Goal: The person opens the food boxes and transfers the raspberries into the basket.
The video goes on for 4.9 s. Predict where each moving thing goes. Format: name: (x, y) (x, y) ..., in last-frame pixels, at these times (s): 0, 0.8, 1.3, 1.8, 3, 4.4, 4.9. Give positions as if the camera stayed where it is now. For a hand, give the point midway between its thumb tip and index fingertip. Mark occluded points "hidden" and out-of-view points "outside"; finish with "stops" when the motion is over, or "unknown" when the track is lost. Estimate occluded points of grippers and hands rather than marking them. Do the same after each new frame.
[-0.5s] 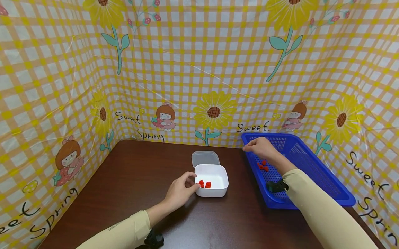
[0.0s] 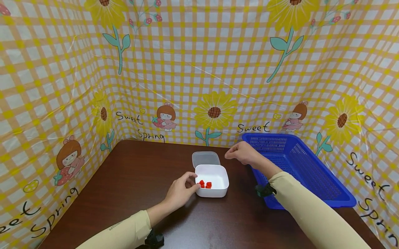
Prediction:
right hand: (236, 156) (220, 170) (218, 177) (222, 182) (218, 182) (213, 182) (212, 182)

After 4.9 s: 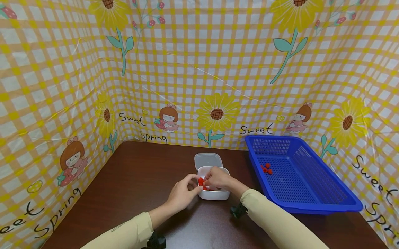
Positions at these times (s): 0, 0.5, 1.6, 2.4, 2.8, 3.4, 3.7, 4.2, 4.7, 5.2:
red raspberry: (204, 182) (203, 178) (225, 158) (253, 153) (265, 158) (274, 165) (271, 177) stops
right hand: (215, 184) (215, 179) (235, 159) (262, 153) (276, 160) (285, 165) (285, 164) (267, 157) (251, 157) (237, 160)

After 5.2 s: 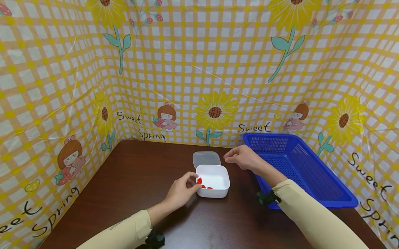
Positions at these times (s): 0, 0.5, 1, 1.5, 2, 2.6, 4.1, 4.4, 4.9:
right hand: (235, 159) (223, 163) (217, 172) (212, 176) (211, 178) (212, 178) (211, 181) (211, 179) (211, 175)

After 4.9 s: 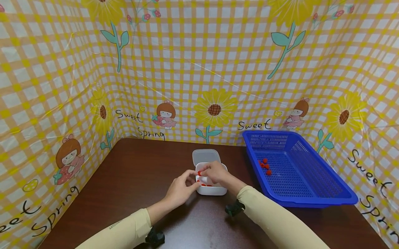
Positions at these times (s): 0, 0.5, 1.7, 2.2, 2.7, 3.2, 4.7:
red raspberry: (200, 173) (204, 166) (236, 149) (253, 147) (265, 150) (274, 156) hidden
right hand: (211, 173) (215, 165) (248, 148) (263, 147) (275, 150) (283, 157) (239, 155)

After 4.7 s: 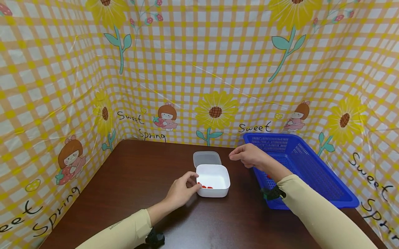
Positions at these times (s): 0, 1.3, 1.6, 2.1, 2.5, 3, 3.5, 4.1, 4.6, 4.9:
right hand: (240, 157) (217, 179) (218, 185) (218, 187) (217, 187) (222, 182) (224, 183) (222, 184) (219, 183) (218, 184)

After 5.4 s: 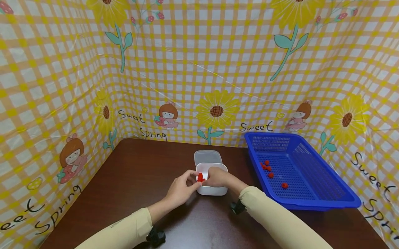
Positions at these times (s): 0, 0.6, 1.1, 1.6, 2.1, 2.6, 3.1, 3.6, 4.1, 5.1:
red raspberry: hidden hidden hidden (202, 172) (202, 172) (202, 173) (202, 173) (204, 172) (216, 158) (251, 147)
right hand: (217, 182) (216, 182) (215, 179) (217, 176) (217, 176) (217, 176) (218, 175) (218, 171) (227, 158) (264, 146)

